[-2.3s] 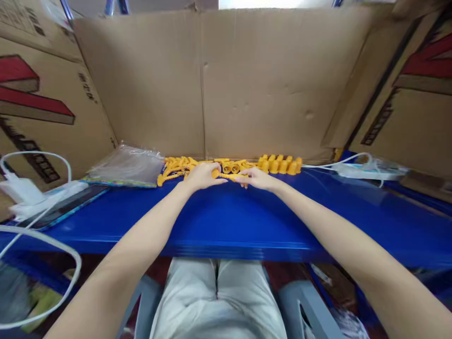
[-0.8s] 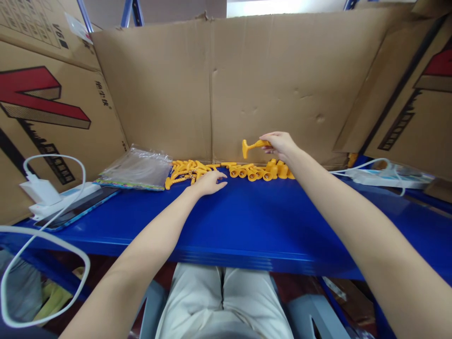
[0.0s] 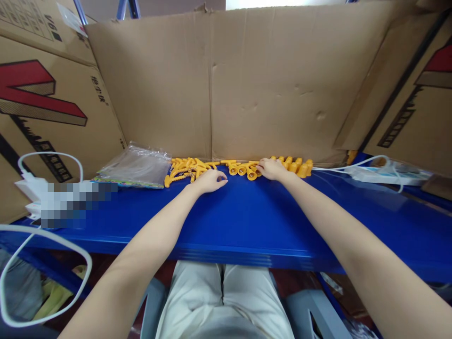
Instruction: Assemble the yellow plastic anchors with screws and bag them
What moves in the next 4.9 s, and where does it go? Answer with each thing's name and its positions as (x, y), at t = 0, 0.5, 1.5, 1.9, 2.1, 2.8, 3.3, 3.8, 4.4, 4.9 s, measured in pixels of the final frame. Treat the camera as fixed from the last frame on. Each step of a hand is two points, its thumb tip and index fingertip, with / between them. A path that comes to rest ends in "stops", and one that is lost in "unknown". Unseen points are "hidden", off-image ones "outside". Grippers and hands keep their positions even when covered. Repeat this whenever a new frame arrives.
yellow corkscrew with cap: (265, 162) (269, 172) (269, 172) (269, 172) (269, 172) hidden hidden hidden hidden hidden
yellow T-handle corkscrew: hidden hidden (211, 176) (212, 176) (213, 175) (218, 180) (221, 186) (225, 183) (228, 177) (228, 177)
yellow plastic cap: (284, 170) (283, 169) (280, 178) (279, 179) (275, 179) (265, 174) (259, 178) (252, 180) (247, 180) (247, 178)
left hand: (226, 181)/(227, 181) (226, 181)/(227, 181) (195, 179)/(196, 177) (212, 182)/(206, 180) (209, 179)/(206, 180) (223, 165)/(219, 171) (225, 187)/(222, 187) (226, 186)/(224, 187) (229, 179)/(232, 178) (224, 179)/(228, 171)
right hand: (257, 166)/(257, 168) (279, 171)/(277, 168) (273, 181)/(278, 179) (268, 187)/(278, 187) (264, 189)/(275, 190) (262, 181)/(264, 178) (262, 183)/(258, 179) (252, 184)/(248, 179) (246, 185)/(239, 178) (245, 182)/(241, 176)

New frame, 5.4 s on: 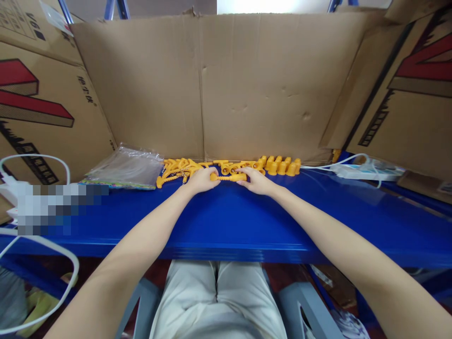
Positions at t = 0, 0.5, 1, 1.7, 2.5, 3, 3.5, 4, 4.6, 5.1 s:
yellow T-handle corkscrew: (219, 177) (218, 174) (218, 176) (216, 174) (216, 174) (238, 145) (238, 160) stops
yellow plastic cap: (239, 177) (237, 175) (237, 177) (235, 175) (235, 175) (248, 148) (246, 165) stops
right hand: (237, 181)/(233, 172) (240, 167)/(242, 183) (238, 177)/(241, 180) (238, 176)/(237, 176) (239, 170)/(237, 177) (246, 152)/(244, 145) (252, 156)/(254, 157) (275, 168)/(273, 167) (274, 164)/(275, 165) (268, 171)/(272, 169)

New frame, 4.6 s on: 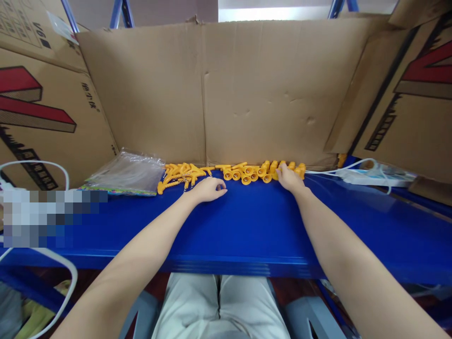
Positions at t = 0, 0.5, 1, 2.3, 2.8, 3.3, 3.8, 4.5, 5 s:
yellow T-handle corkscrew: hidden hidden hidden (192, 148) (209, 163) (217, 186) (216, 192) (218, 188) (217, 186)
yellow plastic cap: (282, 172) (278, 175) hidden (278, 175) (274, 178) (270, 181) (249, 188) (248, 182) (246, 183)
left hand: (225, 190)/(224, 190) (225, 190)/(224, 190) (222, 190)/(223, 188) (190, 155)/(194, 151) (207, 160)/(209, 156) (210, 184)/(218, 185) (213, 196)/(213, 194) (216, 190)/(214, 188) (215, 189)/(214, 186)
right hand: (278, 169)/(278, 169) (271, 176)/(276, 174) unknown

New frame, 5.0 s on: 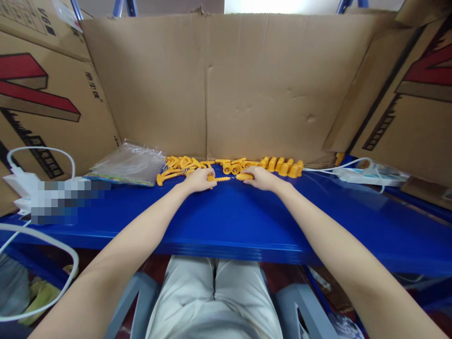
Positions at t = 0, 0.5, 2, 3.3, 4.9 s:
yellow T-handle corkscrew: (217, 179) (217, 178) (214, 176) (216, 176) (235, 158)
yellow plastic cap: (244, 177) (237, 178) (234, 177) (234, 177) (240, 165)
right hand: (244, 182)/(239, 177) (239, 185)/(234, 173) (236, 171)/(240, 183) (231, 181)/(236, 183) (234, 161)/(234, 156)

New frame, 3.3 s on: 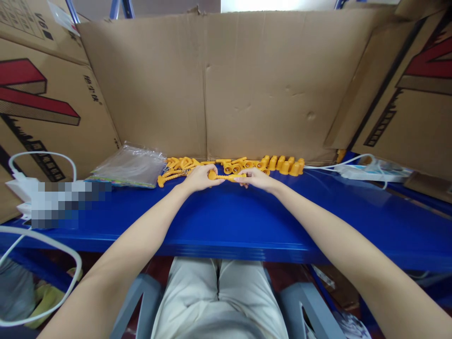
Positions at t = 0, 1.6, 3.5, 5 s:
yellow T-handle corkscrew: (217, 176) (235, 158) stops
yellow plastic cap: (235, 177) (241, 164) stops
yellow T-handle corkscrew: hidden hidden (190, 170) (217, 178)
yellow plastic cap: (295, 169) (295, 169) (290, 174) (283, 174)
left hand: (224, 181)/(216, 176) (221, 183)/(223, 177) (193, 178)/(195, 172) (217, 178)/(228, 168)
right hand: (233, 181)/(238, 183) (235, 161)/(235, 156) (283, 179)/(286, 177) (275, 179)/(282, 179)

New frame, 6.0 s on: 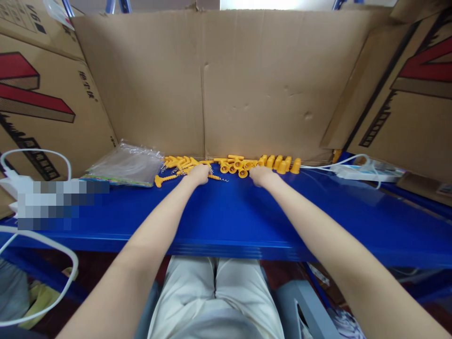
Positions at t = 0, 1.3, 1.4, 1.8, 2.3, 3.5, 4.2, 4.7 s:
yellow plastic cap: hidden (243, 174) (244, 173) (239, 177) (232, 177) (231, 174) stops
left hand: (204, 179)/(212, 176) (213, 177)/(214, 174) (214, 176)/(214, 173) (210, 179)/(212, 175) (215, 181)/(214, 176) (217, 179)/(211, 170) stops
right hand: (249, 179)/(247, 175) (248, 176)/(244, 174) (250, 175)/(245, 173) (242, 181)/(233, 176) (233, 180)/(224, 170) (233, 174)/(235, 178) (238, 163)/(237, 179) (235, 172)/(239, 174)

